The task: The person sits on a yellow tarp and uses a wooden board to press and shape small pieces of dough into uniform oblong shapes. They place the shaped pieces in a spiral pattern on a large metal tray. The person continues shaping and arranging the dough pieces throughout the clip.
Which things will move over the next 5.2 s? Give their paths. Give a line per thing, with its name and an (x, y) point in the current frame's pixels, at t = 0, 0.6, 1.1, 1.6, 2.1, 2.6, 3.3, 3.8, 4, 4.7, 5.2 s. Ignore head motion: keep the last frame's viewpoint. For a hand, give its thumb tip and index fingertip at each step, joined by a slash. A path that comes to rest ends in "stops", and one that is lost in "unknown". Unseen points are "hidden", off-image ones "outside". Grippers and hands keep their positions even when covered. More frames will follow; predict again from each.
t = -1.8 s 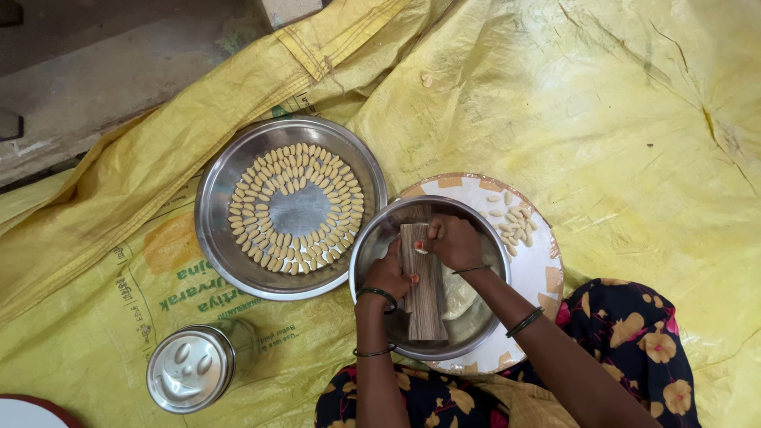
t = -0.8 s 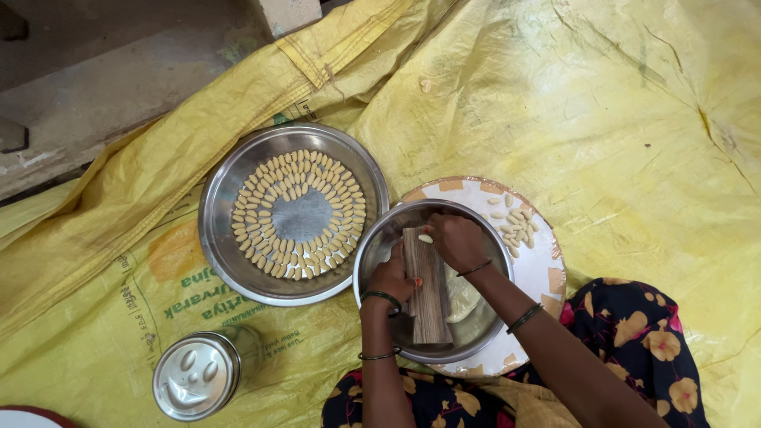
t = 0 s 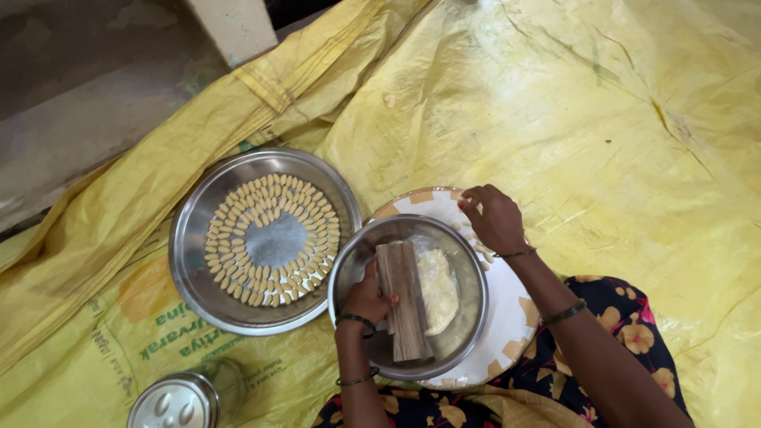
ridged wooden board: (403, 301) (402, 297) (403, 297) (404, 300) (404, 301) (403, 300) (404, 302) (405, 301) (406, 299) (402, 299) (380, 293)
small dough piece: hidden hidden (434, 226) (399, 279) (397, 282) (400, 275) (401, 266) (401, 256) (401, 253) (413, 234) (473, 216)
left hand: (395, 300)/(373, 256) (392, 294)/(375, 252) (395, 295)/(372, 251) (396, 296)/(376, 255) (397, 297)/(375, 255) (394, 297)/(373, 254) (397, 298)/(373, 256) (394, 298)/(374, 255) (397, 297)/(374, 255) (394, 286)/(378, 254) (368, 280)/(356, 259)
right hand: (461, 204)/(466, 199) (456, 229)/(455, 219) (432, 230)/(431, 223) (396, 280)/(399, 273) (395, 281)/(406, 270) (394, 273)/(414, 264) (393, 261)/(413, 254) (395, 248)/(412, 247) (400, 241)/(408, 242) (411, 240)/(412, 234) (475, 218)/(479, 217)

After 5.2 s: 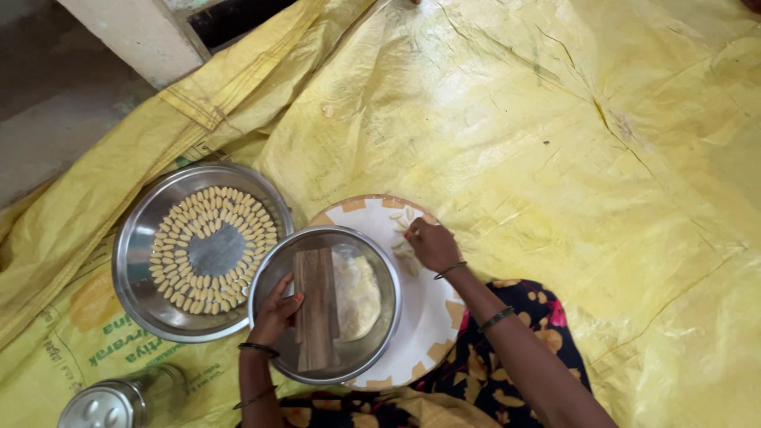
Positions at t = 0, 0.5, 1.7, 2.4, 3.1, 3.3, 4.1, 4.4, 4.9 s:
ridged wooden board: (315, 309) (313, 314) (332, 318) (332, 320) (332, 318) (332, 319) (331, 320) (329, 317) (319, 326)
small dough piece: hidden hidden (320, 299) (317, 309) (321, 298) (322, 295) (323, 278) (311, 280) (321, 269)
left hand: (300, 297)/(295, 275) (297, 303)/(289, 283) (326, 322)/(292, 269) (330, 322)/(294, 268) (330, 323)/(294, 268) (329, 324)/(294, 269) (327, 325)/(294, 269) (325, 317)/(291, 270) (310, 324)/(288, 280)
right hand: (407, 233)/(413, 232) (387, 251)/(384, 243) (319, 301)/(319, 294) (313, 309)/(317, 303) (315, 295)/(331, 286) (315, 293)/(331, 282) (318, 268)/(331, 266) (316, 279)/(319, 267) (322, 273)/(321, 269)

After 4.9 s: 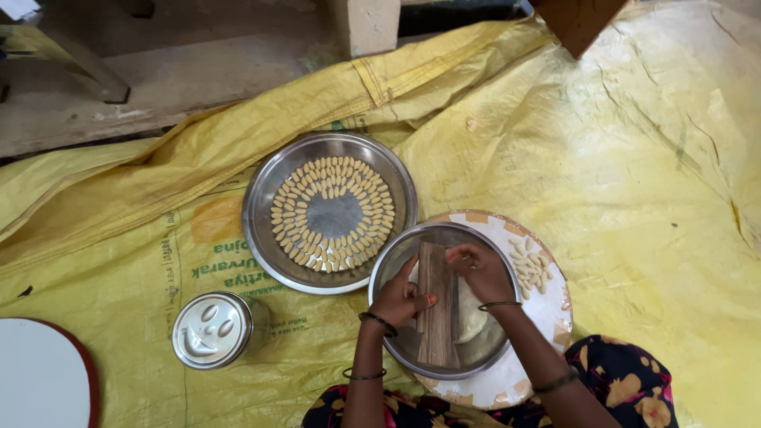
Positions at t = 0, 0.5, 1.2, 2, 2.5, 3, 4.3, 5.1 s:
ridged wooden board: (438, 306) (387, 280) (316, 292) (181, 354) (328, 257) (436, 305) (432, 295) (432, 295)
steel bowl with dough: (445, 300) (444, 297) (391, 297) (307, 351) (433, 262) (479, 159) stops
small dough piece: (453, 254) hidden hidden hidden hidden hidden (406, 239) (462, 234)
left hand: (433, 300)/(415, 255) (372, 270)/(374, 262) (302, 274)/(307, 270) (168, 336)/(172, 323) (303, 245)/(310, 243) (423, 295)/(418, 287) (327, 266)/(305, 289) (317, 285)/(316, 291)
right hand: (454, 258)/(451, 255) (507, 262)/(512, 266) (447, 267)/(461, 280) (364, 301)/(376, 306) (489, 265)/(501, 275) (494, 198)/(497, 205) (410, 239)/(403, 232) (475, 242)/(460, 226)

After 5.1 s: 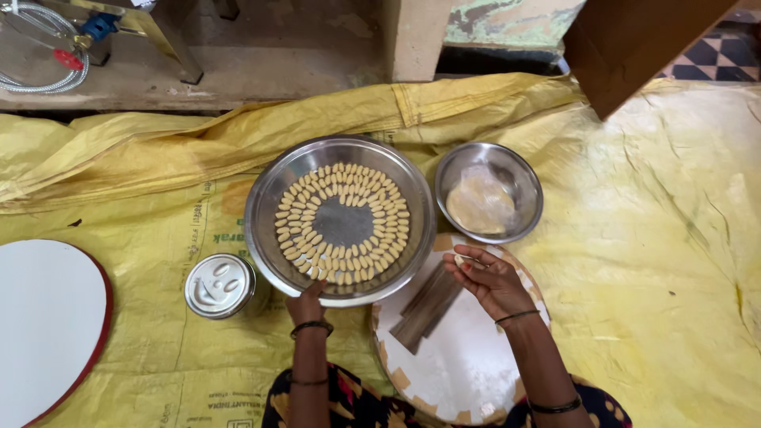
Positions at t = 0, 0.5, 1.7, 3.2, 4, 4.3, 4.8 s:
large steel tray with shaped dough: (340, 220) (404, 299) (416, 298) stops
small dough piece: (459, 259) (469, 307) (437, 296) hidden hidden hidden hidden
small dough piece: hidden hidden hidden (514, 281) (433, 313) (432, 310) (436, 306)
left hand: (321, 282)/(319, 288) (351, 334)/(348, 339) (359, 339)/(350, 344) (352, 329)/(324, 322) stops
right hand: (469, 267)/(459, 252) (474, 310)/(467, 299) (438, 303)/(436, 297) (510, 286)/(514, 279) (435, 307)/(435, 306) (433, 316)/(433, 309) (441, 309)/(440, 302)

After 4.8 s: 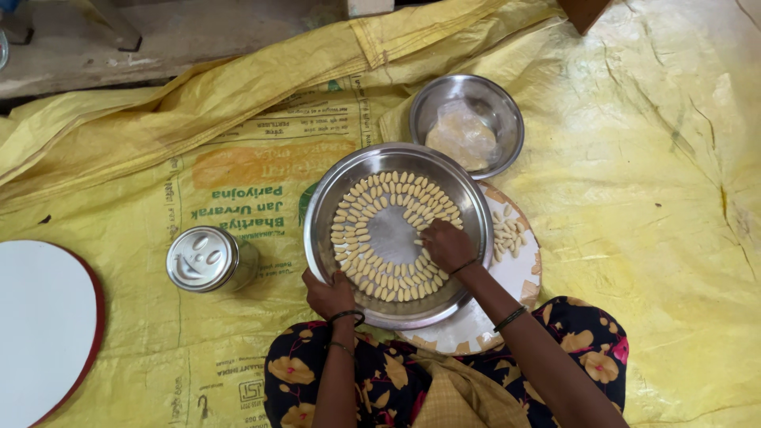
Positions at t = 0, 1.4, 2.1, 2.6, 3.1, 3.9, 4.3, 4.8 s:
small dough piece: hidden (506, 200) (415, 246) (410, 245) hidden hidden hidden hidden
small dough piece: hidden hidden hidden hidden hidden (498, 217) (444, 224) (411, 251)
right hand: (423, 243)/(423, 236) (502, 204)/(506, 197) (415, 249)/(416, 246) (420, 245)/(409, 246) (476, 208)/(469, 204) (497, 217)/(497, 211) (453, 223)/(447, 219) (418, 250)/(414, 255)

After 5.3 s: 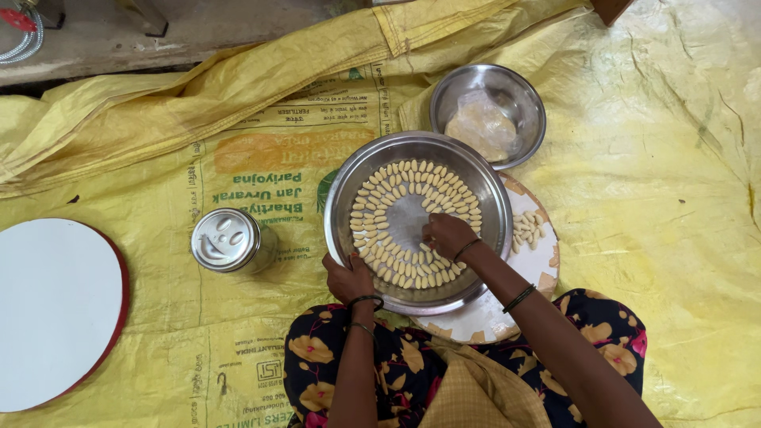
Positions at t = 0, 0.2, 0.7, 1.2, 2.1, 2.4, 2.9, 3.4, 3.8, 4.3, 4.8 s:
left hand: (354, 256)/(329, 254) (354, 256)/(328, 254) (353, 255)/(329, 254) (352, 252)/(327, 253) (435, 246)/(433, 231) (435, 242)/(431, 234) (427, 237)/(423, 233) (431, 242)/(431, 235) (429, 243)/(429, 238) (434, 242)/(428, 234) (436, 241)/(432, 230)
right hand: (432, 246)/(431, 243) (426, 250)/(424, 244) (433, 237)/(424, 232) (486, 245)/(512, 213) (487, 253)/(517, 212) (487, 253)/(514, 214) (488, 252)/(512, 214) (488, 251)/(511, 214) (488, 252)/(511, 215) (489, 250)/(514, 216) (535, 231)/(534, 220)

